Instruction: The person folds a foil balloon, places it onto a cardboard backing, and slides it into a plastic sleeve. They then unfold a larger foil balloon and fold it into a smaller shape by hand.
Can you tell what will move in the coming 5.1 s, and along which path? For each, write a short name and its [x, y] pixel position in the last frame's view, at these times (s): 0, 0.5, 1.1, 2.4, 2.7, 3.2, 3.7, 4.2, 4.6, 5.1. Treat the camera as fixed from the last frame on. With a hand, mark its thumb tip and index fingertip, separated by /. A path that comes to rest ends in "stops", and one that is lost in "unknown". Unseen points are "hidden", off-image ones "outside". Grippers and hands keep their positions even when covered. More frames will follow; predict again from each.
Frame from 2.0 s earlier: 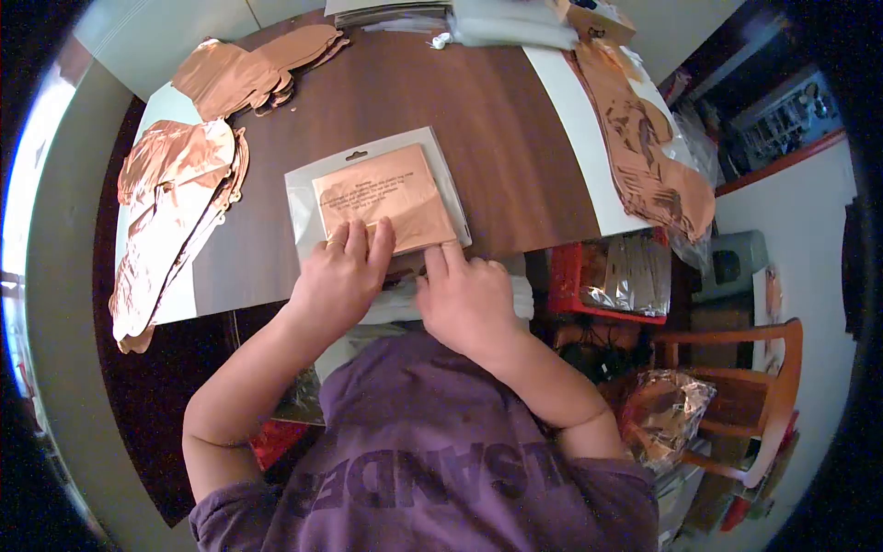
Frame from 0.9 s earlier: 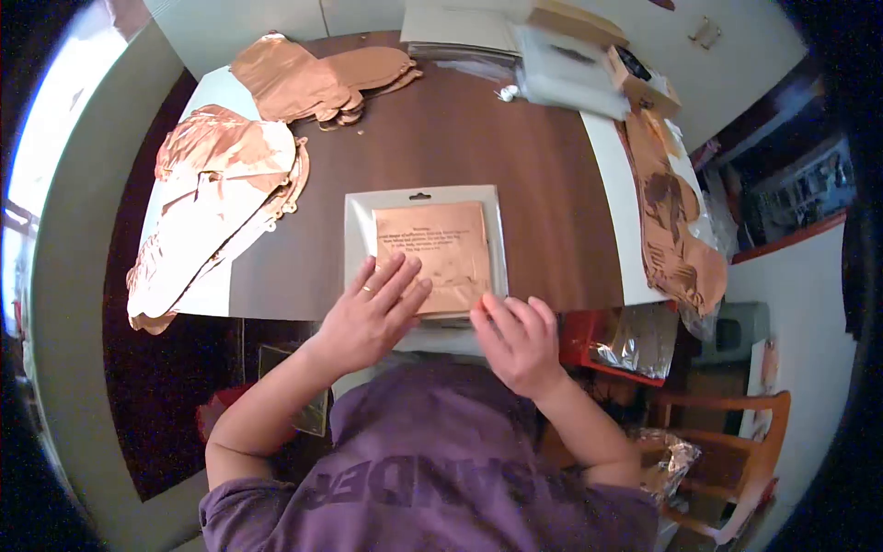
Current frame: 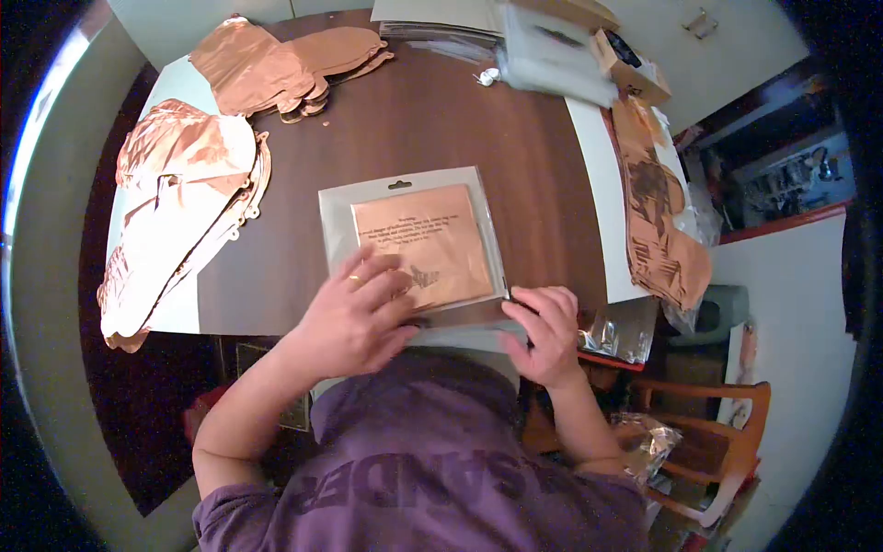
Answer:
clear plastic sleeve with folded balloon and cardboard: [411, 244] [418, 244] [416, 246] [421, 245] [415, 242] [417, 245] [420, 244] [429, 268] [422, 256] [431, 315]
left hand: [407, 340]/[420, 304] [440, 339]/[463, 308] [439, 344]/[462, 303] [348, 360]/[354, 344] [265, 401]/[258, 400] [248, 362]/[224, 356] [324, 388]/[296, 373] [357, 335]/[355, 318] [363, 326]/[361, 278] [384, 372]/[407, 343]
right hand: [500, 328]/[508, 306] [510, 331]/[515, 322] [507, 342]/[508, 338] [471, 340]/[477, 331] [473, 343]/[477, 333] [484, 348]/[487, 334] [498, 342]/[493, 301] [500, 326]/[510, 323] [494, 293]/[514, 261] [562, 291]/[567, 262]

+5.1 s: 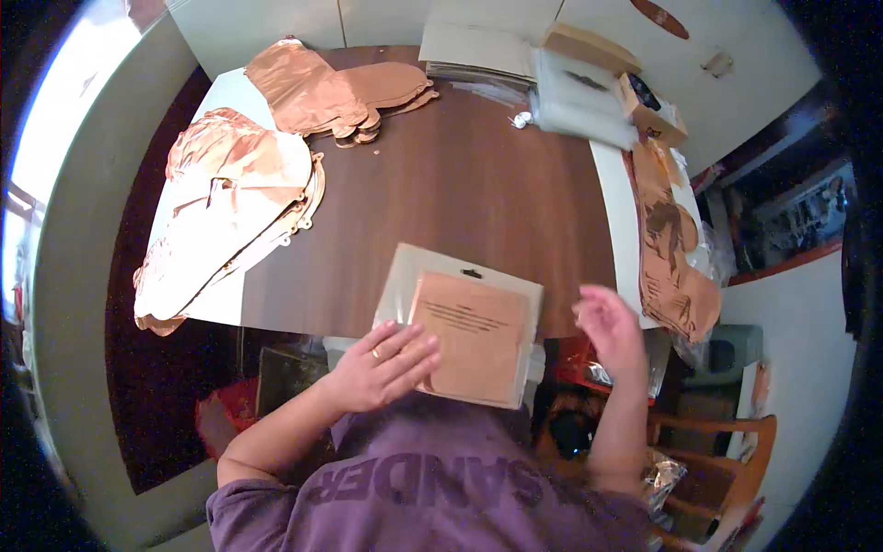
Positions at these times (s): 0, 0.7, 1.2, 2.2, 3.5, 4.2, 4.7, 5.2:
clear plastic sleeve with folded balloon and cardboard: [459, 328] [610, 389] hidden hidden hidden hidden hidden hidden
rose gold letter A foil balloon: [223, 206] [223, 206] [223, 206] [226, 209] [234, 197] [293, 180] [414, 204] [440, 202]
left hand: [412, 376]/[436, 350] [377, 356]/[391, 341] [358, 349]/[374, 333] [183, 319]/[181, 293] [159, 242]/[155, 228] [211, 226]/[189, 203] [194, 222]/[164, 209] [142, 254]/[126, 265]
right hand: [576, 315]/[582, 290] [653, 396]/[655, 392] [606, 363]/[613, 358] [278, 218]/[267, 200] [167, 255]/[179, 246] [352, 238]/[326, 231] [552, 267]/[527, 250] [529, 275]/[524, 230]

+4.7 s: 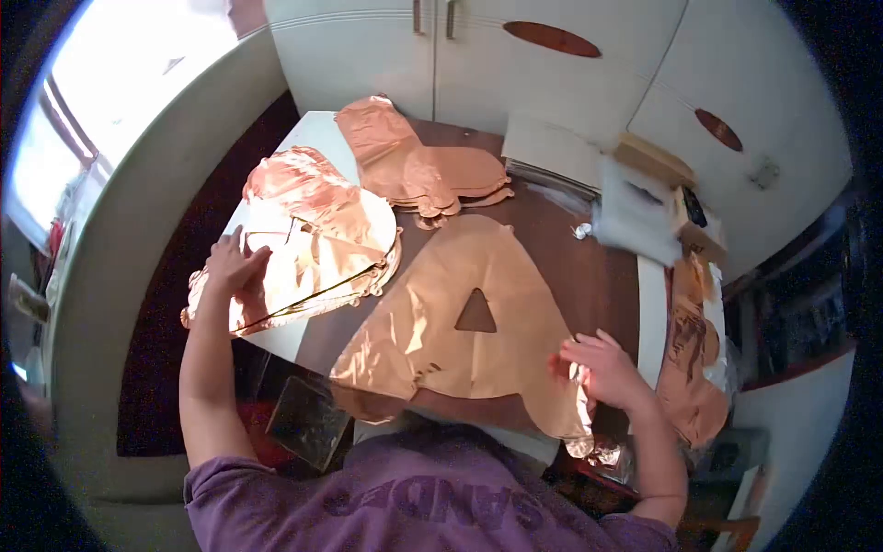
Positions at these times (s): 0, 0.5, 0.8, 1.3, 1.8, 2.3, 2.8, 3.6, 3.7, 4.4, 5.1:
rose gold letter A foil balloon: [472, 290] [494, 291] [492, 286] [494, 292] [516, 316] [486, 286] [486, 286] [455, 307] [453, 307] [437, 321] [437, 321]
rose gold long letter foil balloon: [688, 352] [688, 352] [688, 352] [688, 352] [701, 343] [753, 306] [804, 445] [517, 328] [515, 330] [517, 324] [502, 319]
left hand: [266, 251]/[237, 227] [205, 260]/[185, 261] [203, 291]/[194, 292] [219, 270]/[199, 247] [519, 329]/[535, 312] [675, 346]/[685, 311] [676, 347]/[684, 307] [442, 349]/[446, 308] [441, 347]/[446, 306] [440, 215]/[440, 205] [439, 200]/[449, 180]
right hand: [582, 372]/[564, 355] [561, 374]/[565, 335] [560, 368]/[563, 330] [572, 353]/[579, 329] [676, 300]/[682, 306] [737, 338]/[738, 340] [803, 420]/[802, 419] [515, 255]/[522, 251] [533, 275]/[539, 258] [530, 258]/[533, 240] [454, 182]/[455, 180]

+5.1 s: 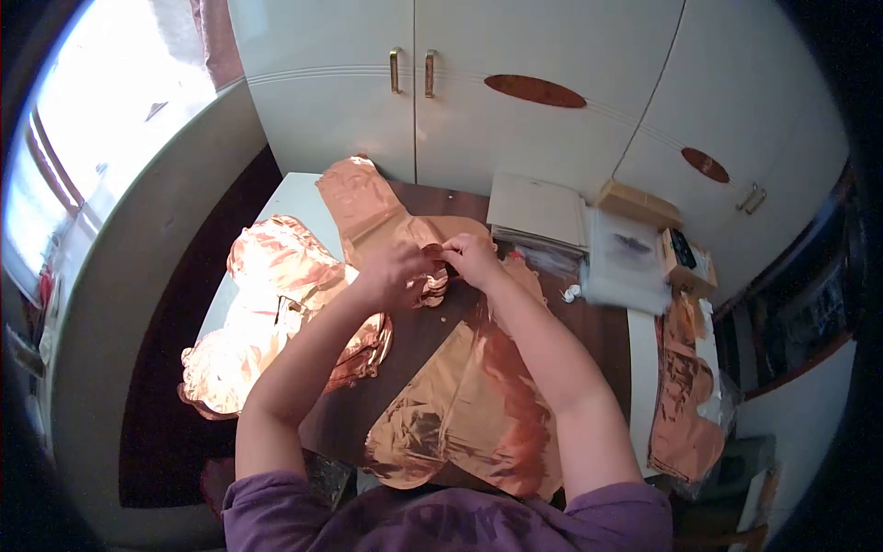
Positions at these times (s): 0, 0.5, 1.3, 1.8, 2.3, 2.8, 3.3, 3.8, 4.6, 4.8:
rose gold letter Y foil balloon: [397, 232] [397, 230] [400, 221] [404, 190] [265, 50] [514, 212] [538, 395] [526, 405] [508, 411] [517, 405]
left hand: [425, 280]/[435, 260] [428, 272]/[422, 267] [416, 231]/[410, 233] [393, 171]/[382, 175] outside [490, 193]/[500, 171] [446, 411]/[458, 380] [452, 457]/[468, 411] [459, 459]/[476, 422] [469, 457]/[483, 421]
right hand: [440, 256]/[440, 252] [435, 259]/[435, 254] [428, 274]/[439, 258] [411, 269]/[424, 248] [416, 274]/[422, 251] [528, 197]/[536, 148] [552, 481]/[547, 470] [537, 488]/[535, 477] [554, 490]/[552, 484] [562, 485]/[567, 475]

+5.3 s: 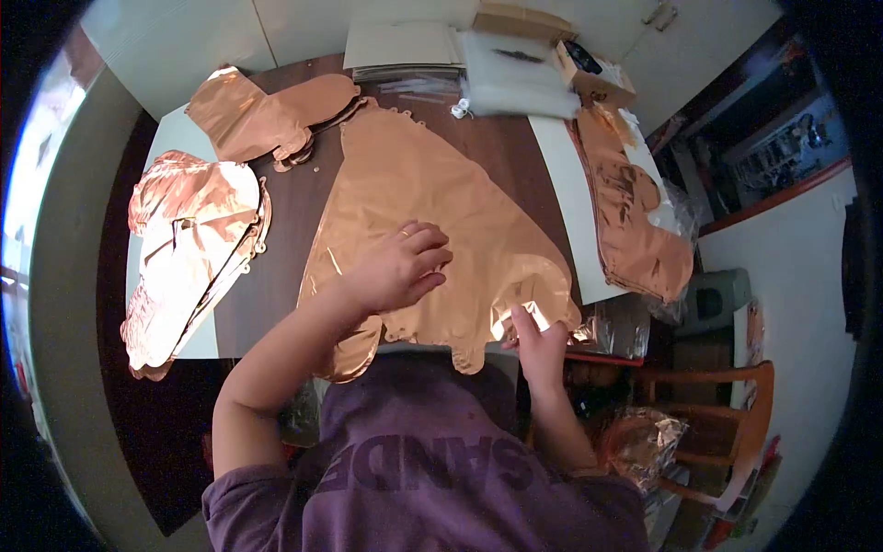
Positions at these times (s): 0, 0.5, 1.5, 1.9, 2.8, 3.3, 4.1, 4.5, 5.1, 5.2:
left hand: [437, 278]/[448, 257] [437, 274]/[452, 249] [430, 277]/[454, 243] [429, 285]/[456, 242] [452, 289]/[466, 258] [449, 297]/[461, 260] [418, 256]/[420, 209] stops
right hand: [514, 308]/[516, 304] [513, 307]/[518, 306] [450, 341]/[453, 331] [485, 286]/[480, 259] [464, 301]/[464, 259] [484, 337]/[473, 314] [486, 191]/[498, 168] [452, 185]/[465, 172] [450, 185]/[449, 181] [443, 187]/[432, 182]

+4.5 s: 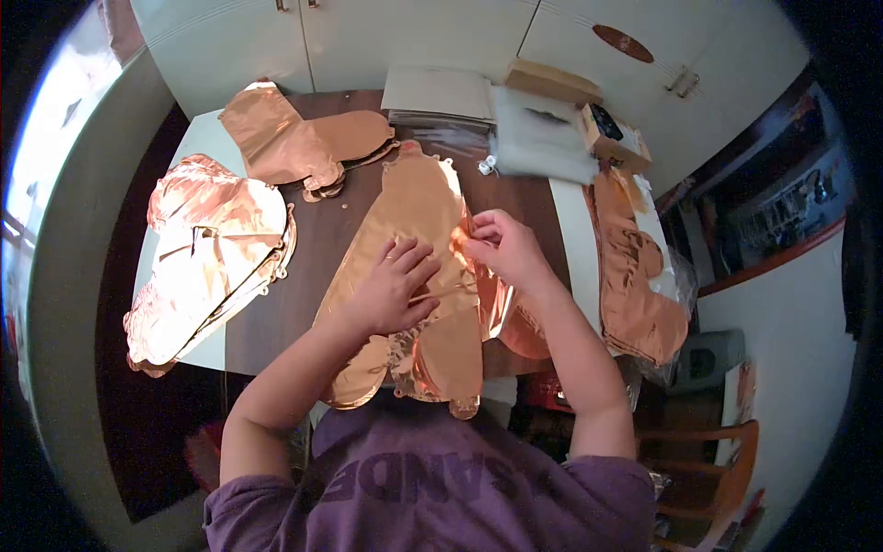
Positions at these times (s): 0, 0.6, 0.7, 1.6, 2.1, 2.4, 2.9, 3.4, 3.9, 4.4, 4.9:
rose gold letter A foil balloon: [348, 293] [348, 293] [348, 293] [348, 293] [348, 293] [348, 293] [458, 301] [427, 310] [428, 304] [419, 301] [427, 297]
rose gold letter Y foil balloon: [430, 269] [433, 268] [433, 268] [432, 269] [430, 274] [429, 274] [437, 269] [424, 234] [426, 221] [422, 213] [429, 198]
left hand: [430, 305]/[437, 262] [432, 304]/[436, 262] [432, 303]/[435, 262] [374, 303]/[373, 261] [369, 308]/[366, 263] [449, 318]/[452, 257] [443, 325]/[445, 263] [418, 315]/[434, 268] [427, 277]/[435, 238] [451, 253]/[465, 233] [474, 251]/[469, 225]
right hand: [473, 242]/[486, 230] [472, 242]/[471, 238] [465, 244]/[455, 237] [464, 259]/[464, 219] [467, 260]/[465, 220] [467, 260]/[464, 221] [546, 330]/[568, 328] [476, 292]/[477, 274] [458, 285]/[467, 242] [452, 323]/[462, 274] [447, 347]/[460, 293]

